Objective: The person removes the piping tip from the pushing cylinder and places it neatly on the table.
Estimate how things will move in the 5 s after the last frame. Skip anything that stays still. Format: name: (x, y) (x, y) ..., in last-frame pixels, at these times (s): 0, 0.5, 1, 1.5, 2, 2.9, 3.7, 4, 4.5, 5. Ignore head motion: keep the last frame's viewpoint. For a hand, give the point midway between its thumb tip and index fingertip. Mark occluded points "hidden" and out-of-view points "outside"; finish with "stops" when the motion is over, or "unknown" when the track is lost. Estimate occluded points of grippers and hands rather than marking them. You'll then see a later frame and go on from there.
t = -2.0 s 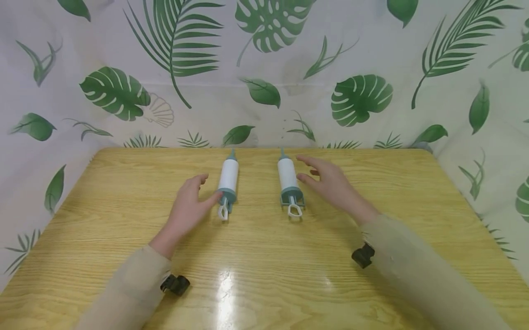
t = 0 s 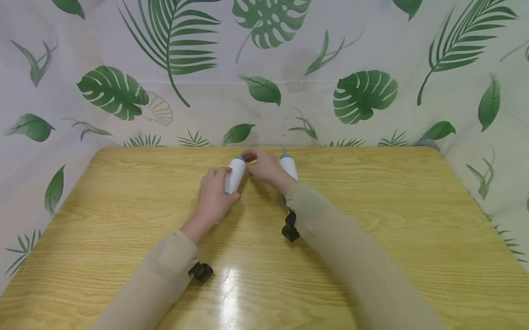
white piping cylinder with plunger: (233, 179) (239, 184) (251, 198) (260, 221) (265, 234) (267, 230) (267, 232) (266, 232) stops
teal screw ring: (241, 159) (254, 162) (276, 179) (291, 211) (298, 227) (303, 228) (303, 231) (301, 232) (301, 227) (299, 226)
teal piping tip: hidden hidden (284, 176) (299, 208) (310, 226) (317, 227) (317, 231) (317, 233) (315, 227) (315, 227)
left hand: (245, 180) (250, 185) (260, 200) (266, 222) (269, 234) (266, 228) (264, 228) stops
right hand: (253, 161) (268, 165) (287, 180) (299, 209) (301, 223) (305, 223) (305, 228) (305, 230) (303, 225) (304, 220)

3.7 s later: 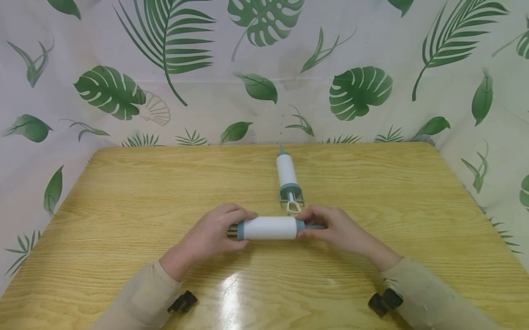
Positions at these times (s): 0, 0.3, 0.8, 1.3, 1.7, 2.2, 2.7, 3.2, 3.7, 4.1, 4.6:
white piping cylinder with plunger: (265, 228) (264, 229) (263, 225) (262, 225) (262, 225) (261, 225) (262, 227) (262, 226) (262, 227) (259, 226) (249, 227)
left hand: (262, 225) (262, 224) (261, 222) (260, 223) (259, 223) (258, 223) (259, 224) (260, 223) (259, 223) (257, 224) (250, 224)

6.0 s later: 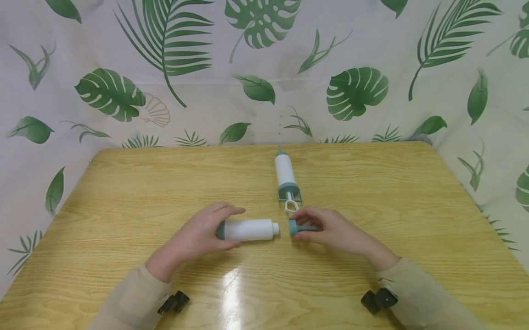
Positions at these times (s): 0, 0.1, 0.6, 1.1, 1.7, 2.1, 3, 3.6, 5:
white piping cylinder with plunger: (244, 230) (244, 229) (243, 225) (244, 218) (243, 210) stops
teal screw ring: (293, 227) (290, 226) (277, 228) (270, 225) (269, 225) (274, 227) (278, 222) (292, 220) (317, 221)
teal piping tip: (308, 228) (305, 227) (291, 228) (285, 227) (281, 231) (268, 227) (271, 222) (280, 220) (296, 220)
left hand: (253, 223) (259, 222) (282, 226) (277, 222) (275, 222) (279, 223) (282, 220) (284, 217) (297, 217)
right hand: (298, 223) (295, 223) (284, 224) (290, 224) (291, 227) (289, 224) (288, 221) (296, 217) (319, 217)

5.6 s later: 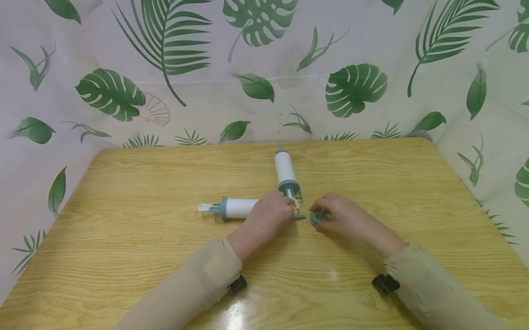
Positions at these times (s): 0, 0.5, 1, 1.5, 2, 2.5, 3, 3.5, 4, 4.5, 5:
white piping cylinder with plunger: (285, 171) (285, 171) (285, 171) (285, 171) (286, 170) (287, 172) (291, 165) (288, 158) (270, 157) (259, 164) (258, 168)
teal screw ring: (281, 151) (281, 151) (281, 151) (281, 151) (281, 151) (288, 146) (295, 140) (302, 134) (295, 144) (286, 162) (286, 167)
teal piping tip: (279, 146) (279, 146) (279, 146) (279, 146) (279, 146) hidden hidden hidden hidden hidden (298, 165)
left hand: (292, 211) (292, 211) (296, 204) (290, 176) (297, 174) (297, 175) (298, 169) (289, 164) (269, 163) (257, 167) (258, 167)
right hand: (318, 215) (317, 216) (318, 209) (308, 170) (294, 147) (289, 152) (297, 140) (307, 133) (301, 145) (296, 163) (289, 168)

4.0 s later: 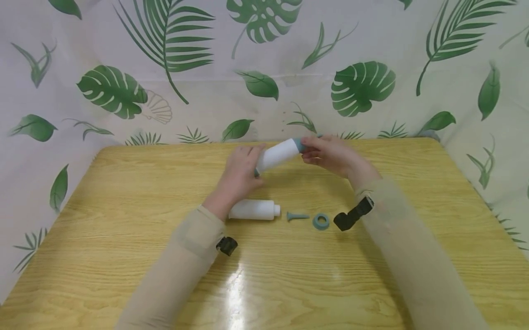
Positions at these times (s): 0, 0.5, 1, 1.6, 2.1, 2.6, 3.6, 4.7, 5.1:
white piping cylinder with plunger: (274, 157) (262, 164) (261, 168) stops
teal screw ring: (299, 144) (290, 162) (289, 167) stops
left hand: (273, 163) (260, 166) (261, 167) (272, 172) (275, 171) (276, 171) (279, 170) (275, 174) (274, 173)
right hand: (306, 145) (300, 163) (293, 168) (288, 170) (289, 168) (290, 168) (294, 166) (293, 169) (292, 170)

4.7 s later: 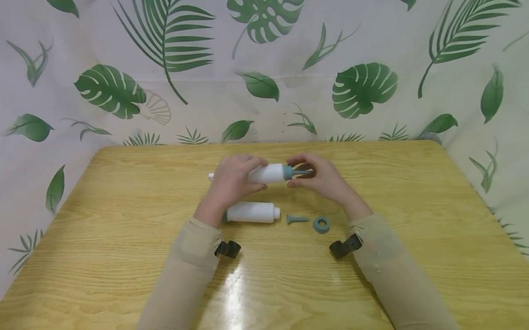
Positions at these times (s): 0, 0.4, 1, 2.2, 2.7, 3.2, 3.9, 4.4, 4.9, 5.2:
white piping cylinder with plunger: (260, 173) (260, 173) (262, 175) (260, 176) (258, 184) (257, 184) (250, 172) (250, 167) (255, 175) (255, 175)
teal piping tip: (301, 172) (301, 172) hidden (305, 173) (306, 174) (305, 174) (297, 177) (291, 178) stops
left hand: (275, 175) (274, 175) (276, 176) (274, 177) (271, 183) (271, 183) (291, 180) (287, 177) stops

